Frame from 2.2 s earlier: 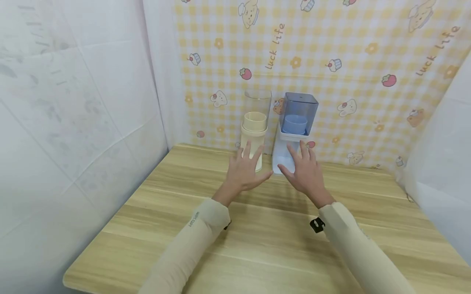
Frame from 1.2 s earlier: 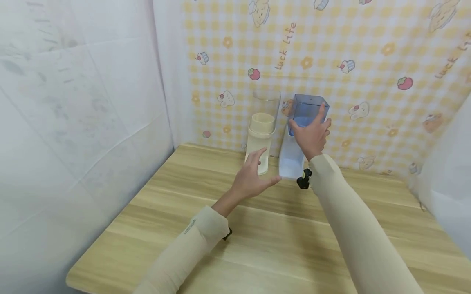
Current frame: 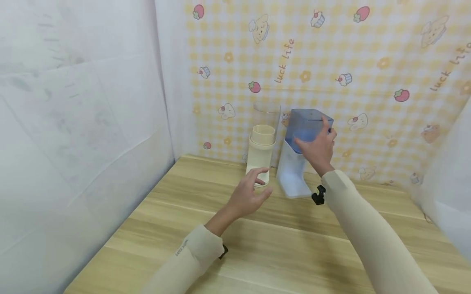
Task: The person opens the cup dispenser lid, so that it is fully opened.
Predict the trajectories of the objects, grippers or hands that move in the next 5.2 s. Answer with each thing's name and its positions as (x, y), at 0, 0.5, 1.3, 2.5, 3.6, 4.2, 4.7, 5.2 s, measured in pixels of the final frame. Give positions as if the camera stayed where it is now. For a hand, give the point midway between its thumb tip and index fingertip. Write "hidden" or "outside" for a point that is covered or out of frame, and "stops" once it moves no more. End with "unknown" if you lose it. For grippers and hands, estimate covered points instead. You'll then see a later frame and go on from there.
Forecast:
translucent blue-gray square lid: (308, 131) (308, 141) (305, 164) (306, 184) stops
pale blue cup dispenser stand: (296, 165) (295, 178) (293, 206) (291, 230) stops
left hand: (268, 180) (265, 182) (268, 186) (277, 199) (283, 200) stops
right hand: (308, 126) (313, 139) (322, 167) (323, 191) (319, 189) (324, 190) stops

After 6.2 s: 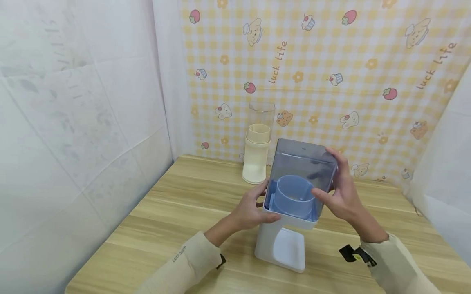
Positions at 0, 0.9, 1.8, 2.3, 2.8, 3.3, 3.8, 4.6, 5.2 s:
translucent blue-gray square lid: (302, 177) (327, 160) (358, 190) (345, 210) (320, 227) (306, 233) (297, 234) stops
pale blue cup dispenser stand: (286, 225) (284, 222) (284, 208) (282, 202) (279, 196) (282, 190) (284, 187) (285, 183) (284, 182)
left hand: (275, 195) (273, 195) (272, 184) (272, 178) (271, 175) (271, 171) (272, 170) (274, 167) (274, 166)
right hand: (316, 170) (346, 163) (387, 194) (370, 212) (343, 225) (325, 234) (313, 235) (308, 234) (307, 234)

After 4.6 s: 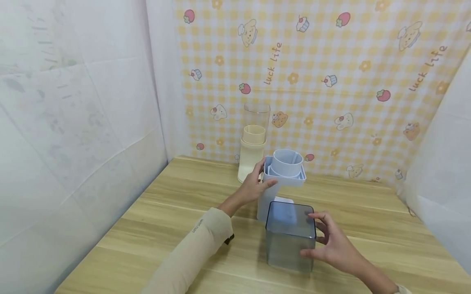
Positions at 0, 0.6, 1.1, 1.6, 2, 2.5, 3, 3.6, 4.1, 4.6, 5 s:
translucent blue-gray square lid: (291, 236) (289, 236) (286, 237) (285, 237) (285, 238) (281, 239) (281, 239) (283, 238) (285, 236) (286, 233) (287, 231)
pale blue cup dispenser stand: (280, 185) (280, 184) (279, 182) (278, 181) (278, 180) (282, 178) (284, 176) (283, 174) (283, 172) (284, 169) (285, 166)
left hand: (269, 168) (269, 167) (267, 166) (262, 161) (264, 166) (274, 170) (279, 168) (276, 163) (276, 159) (275, 155) (276, 152)
right hand: (303, 235) (302, 236) (299, 238) (297, 238) (296, 239) (294, 241) (293, 240) (295, 237) (296, 237) (298, 236) (300, 233)

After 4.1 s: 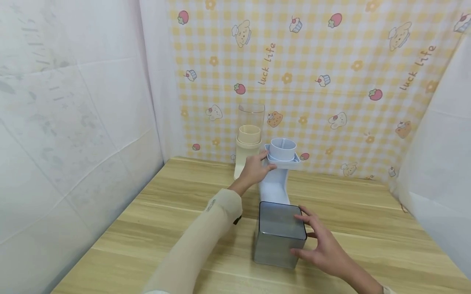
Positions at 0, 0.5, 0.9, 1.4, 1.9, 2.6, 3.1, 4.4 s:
translucent blue-gray square lid: (280, 234) (281, 231) (282, 229) (283, 227) (283, 225) (283, 220) (283, 212) (281, 202)
pale blue cup dispenser stand: (277, 171) (278, 168) (280, 165) (280, 162) (280, 160) stops
left hand: (271, 158) (270, 154) (271, 152) (272, 149) (272, 147) (270, 147) (263, 158) (254, 174)
right hand: (290, 235) (293, 234) (295, 231) (295, 229) (295, 227) (295, 222) (294, 213) (291, 202)

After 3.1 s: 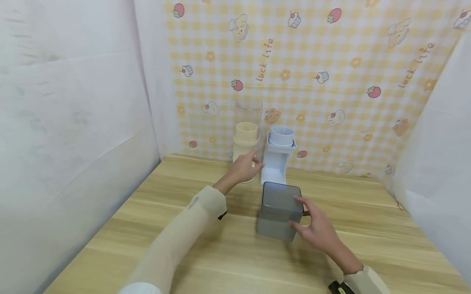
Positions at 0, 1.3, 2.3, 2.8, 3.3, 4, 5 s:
translucent blue-gray square lid: (280, 211) (277, 202) (278, 197) (279, 194) (278, 193) (278, 194) (277, 189)
left hand: (260, 156) (251, 172) (246, 174) (246, 174) (245, 176) stops
right hand: (291, 212) (288, 201) (290, 195) (290, 194) stops

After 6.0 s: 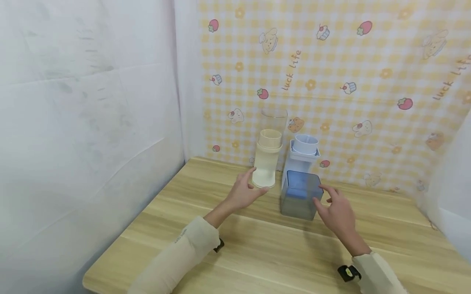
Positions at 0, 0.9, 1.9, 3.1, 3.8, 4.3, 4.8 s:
cream cup dispenser with clear lid: (269, 148) (269, 148) (269, 148) (267, 149) (263, 152) (261, 156) (261, 158)
left hand: (260, 179) (250, 178) (257, 181) (251, 182) (248, 184) (245, 185) (245, 188)
right hand: (316, 193) (289, 147) (277, 119) (272, 125) (269, 128) (269, 129) (267, 131)

